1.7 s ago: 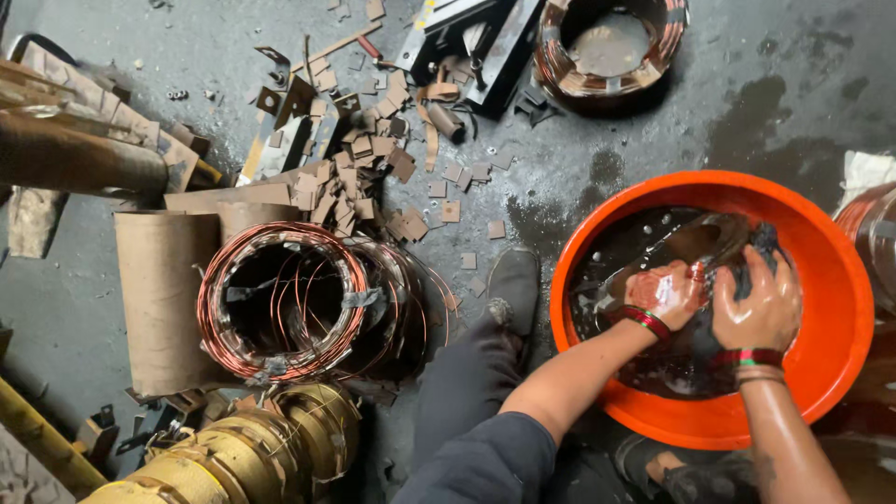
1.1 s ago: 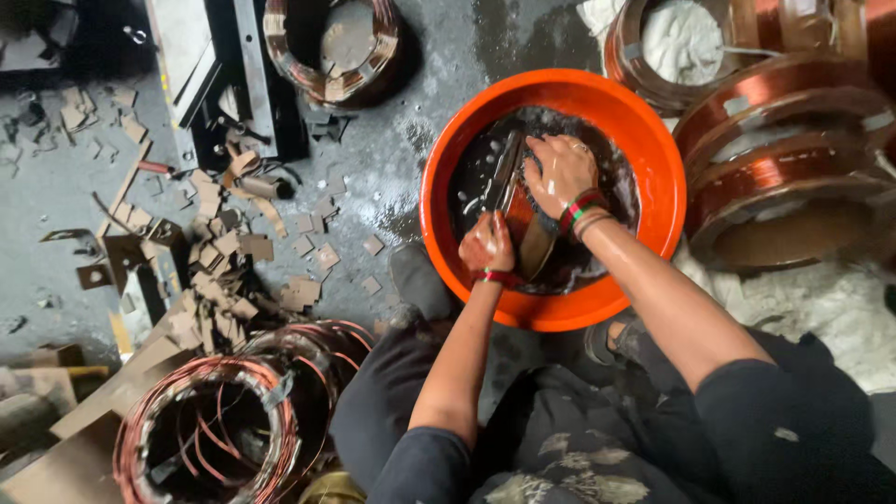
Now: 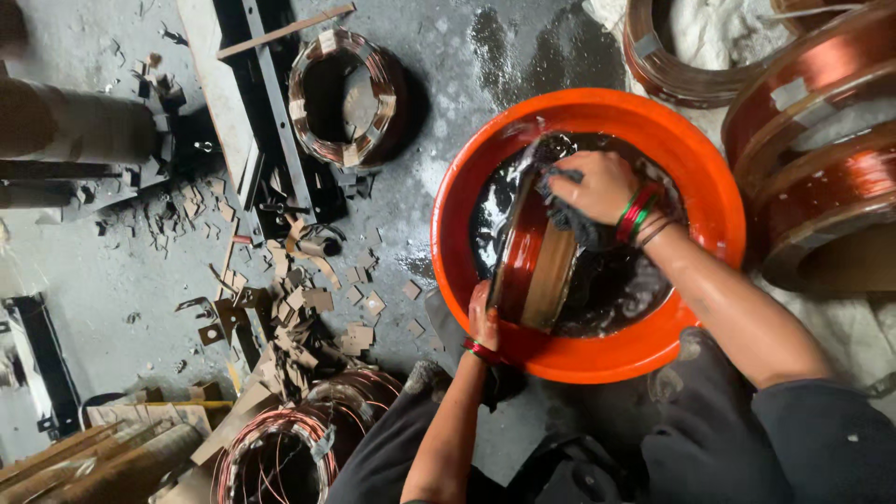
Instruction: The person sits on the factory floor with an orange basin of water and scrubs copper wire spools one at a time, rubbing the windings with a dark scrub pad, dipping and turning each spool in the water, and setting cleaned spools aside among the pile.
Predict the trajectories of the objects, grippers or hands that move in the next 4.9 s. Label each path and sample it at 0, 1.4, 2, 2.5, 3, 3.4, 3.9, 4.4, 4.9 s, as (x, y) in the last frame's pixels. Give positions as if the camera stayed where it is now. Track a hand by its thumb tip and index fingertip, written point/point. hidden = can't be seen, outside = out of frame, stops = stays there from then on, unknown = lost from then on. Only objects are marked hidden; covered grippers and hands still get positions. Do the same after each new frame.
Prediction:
copper wire spool: (536, 252) (541, 265) (566, 229) (568, 214) (575, 218) (602, 203) (581, 264) (546, 265) (557, 259)
dark scrub pad: (571, 207) hidden (558, 182) (611, 140) (619, 146) (596, 104) (563, 216) (560, 173) (510, 266)
left hand: (494, 303)/(495, 278) (476, 287)/(485, 303) (534, 220)/(544, 231) (526, 215)/(542, 221) (532, 225)/(546, 236) (566, 245)/(555, 240) (543, 250)/(547, 265) (473, 291)/(491, 292) (459, 280)/(467, 280)
right hand: (554, 180)/(556, 169) (600, 176)/(594, 160) (565, 212)/(550, 163) (572, 137)/(569, 108) (593, 144)/(592, 118) (602, 138)/(601, 115) (578, 239)/(562, 209) (563, 190)/(558, 171) (522, 306)/(506, 266)

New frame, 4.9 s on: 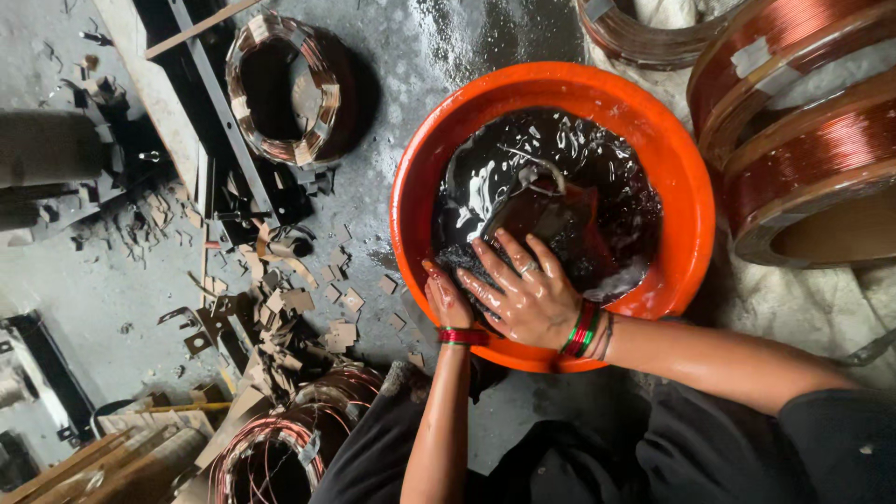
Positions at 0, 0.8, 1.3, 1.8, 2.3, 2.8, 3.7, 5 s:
copper wire spool: (532, 238) (492, 257) (519, 250) (485, 259) (518, 231) (525, 187) (519, 235) (522, 239)
dark scrub pad: (469, 263) (525, 162) (566, 159) (572, 141) (581, 126) (524, 213) (551, 149) (510, 234)
left hand: (432, 271)/(443, 268) (427, 281)/(439, 294) (499, 215)/(453, 192) (416, 252)/(432, 277) (453, 258)/(463, 265) (468, 192)/(472, 202) (464, 259)/(459, 260) (460, 286)/(443, 279)
right hand: (486, 303)/(463, 265) (530, 170)/(529, 148) (586, 163)/(589, 134) (568, 174)/(574, 138) (576, 145)/(575, 121) (515, 247)/(525, 220) (537, 153)/(537, 132) (495, 293)/(467, 265)

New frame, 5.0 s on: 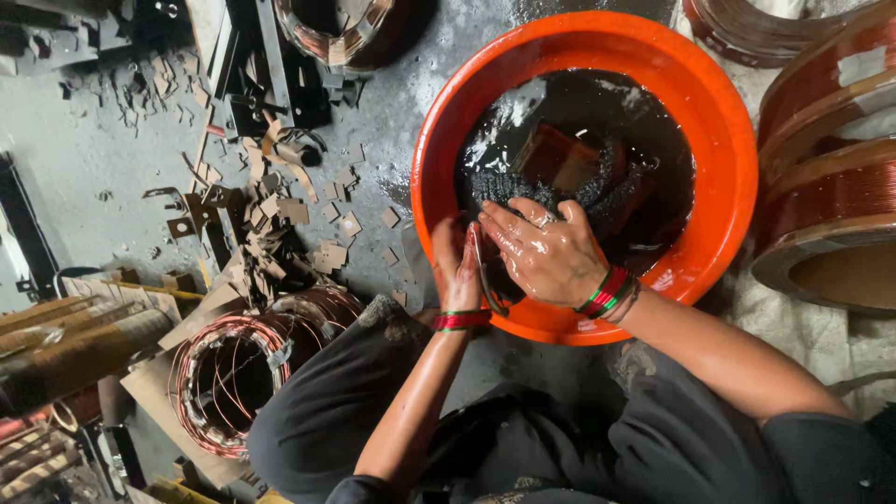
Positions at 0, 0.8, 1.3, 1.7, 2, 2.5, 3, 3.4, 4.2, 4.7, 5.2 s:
copper wire spool: (543, 203) (551, 178) (515, 206) (527, 189) (527, 195) (530, 193) (524, 202) (503, 221) (509, 198) (488, 189) (513, 177)
dark scrub pad: (539, 193) (526, 160) (589, 135) (526, 197) (511, 236) (506, 206) (521, 199) (525, 180) (535, 140) hidden hidden
left hand: (468, 234)/(452, 223) (476, 173)/(482, 202) (445, 217)/(460, 226) (433, 187)/(459, 207) (439, 211)/(454, 209) (446, 201)/(470, 214) (440, 206)/(462, 217) (431, 222)/(447, 220) (444, 159)/(451, 196) (403, 184)/(423, 189) (462, 145)/(465, 189)
right hand: (507, 249)/(487, 213) (523, 211)/(520, 169) (569, 124)/(561, 112) (519, 232)/(509, 198) (502, 235)/(496, 194) (492, 240)/(485, 221) (502, 214)/(488, 205) (527, 139)/(519, 139) (548, 161)/(538, 153) (567, 168)/(577, 130) (524, 215)/(523, 204)

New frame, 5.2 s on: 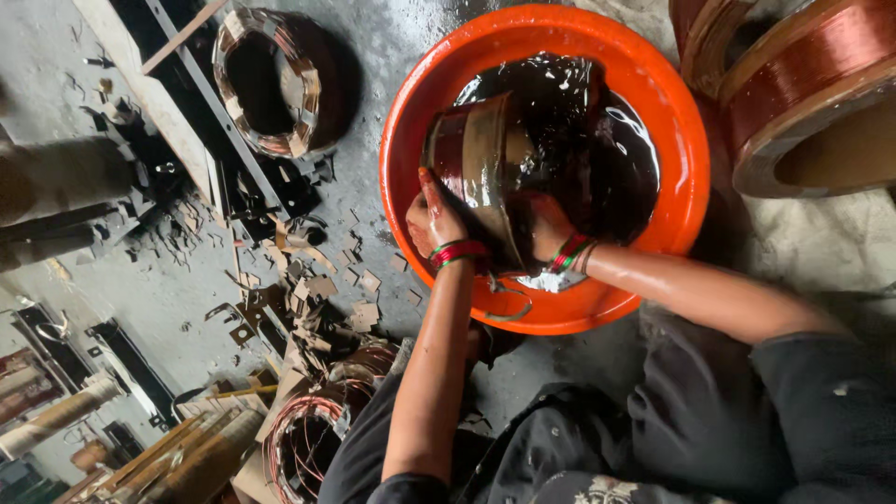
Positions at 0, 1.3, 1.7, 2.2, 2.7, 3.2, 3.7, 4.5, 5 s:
copper wire spool: (483, 182) (475, 178) (471, 176) (473, 200) (481, 176) (486, 177) stops
left hand: (424, 174)/(445, 211) (408, 159)/(417, 178) (414, 154)/(422, 156) (436, 239)/(439, 242) (437, 188)/(439, 204) (446, 192)/(444, 213) (450, 183)/(445, 204) (452, 205)/(454, 221) (449, 221)/(453, 230)
right hand: (512, 211)/(508, 201) (503, 227)/(499, 227) (495, 278)/(481, 241) (496, 189)/(475, 187) (506, 192)/(501, 185) (518, 231)/(517, 227) (514, 193)/(513, 188) (540, 256)/(536, 251) (515, 165)/(512, 158)

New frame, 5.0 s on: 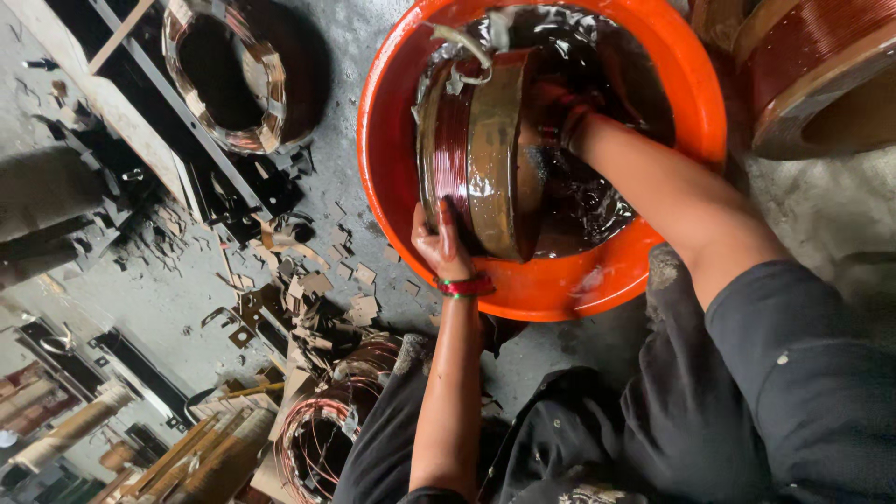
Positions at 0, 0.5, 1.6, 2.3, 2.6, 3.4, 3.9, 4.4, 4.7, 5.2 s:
copper wire spool: (480, 154) (479, 160) (490, 169) (489, 171) (477, 173) (476, 158) (472, 156) (470, 151) (474, 141) (470, 113)
left hand: (440, 208)/(446, 216) (439, 214)/(448, 224) (468, 222)/(466, 207) (475, 238)/(451, 225) (446, 238)/(437, 226) (434, 218)/(420, 203) (400, 180)/(384, 158) (393, 227)/(397, 211) (404, 213)/(396, 203) (368, 153)/(396, 165)
right hand: (506, 139)/(502, 131) (526, 219)/(521, 214) (550, 134)/(544, 127) (556, 121)/(550, 85) (507, 241)/(496, 241) (499, 226)/(484, 217) (486, 215)/(472, 202) (485, 238)/(470, 222) (477, 144)/(471, 133) (491, 171)/(479, 162)

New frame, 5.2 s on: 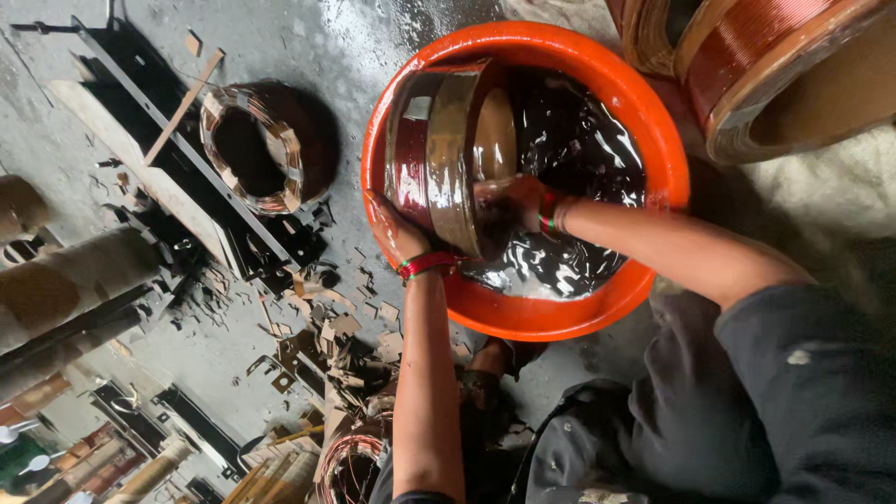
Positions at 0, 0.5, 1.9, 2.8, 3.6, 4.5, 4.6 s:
copper wire spool: (448, 158) (482, 222) (554, 177) (550, 169) (621, 125) (616, 127) (613, 131)
dark scrub pad: hidden hidden (493, 217) (563, 158) hidden hidden hidden
left hand: (373, 202)/(400, 209) (405, 275)/(424, 256) (567, 228)/(599, 216) (444, 188)/(460, 185) (523, 162)/(555, 135) (530, 170)/(555, 148) (523, 170)/(566, 152)
right hand: (490, 202)/(478, 196) (526, 151)/(510, 134) (519, 221)/(484, 207) (524, 187)/(503, 155) (482, 151)/(490, 152) (471, 114)/(494, 115) (467, 99)/(494, 100)

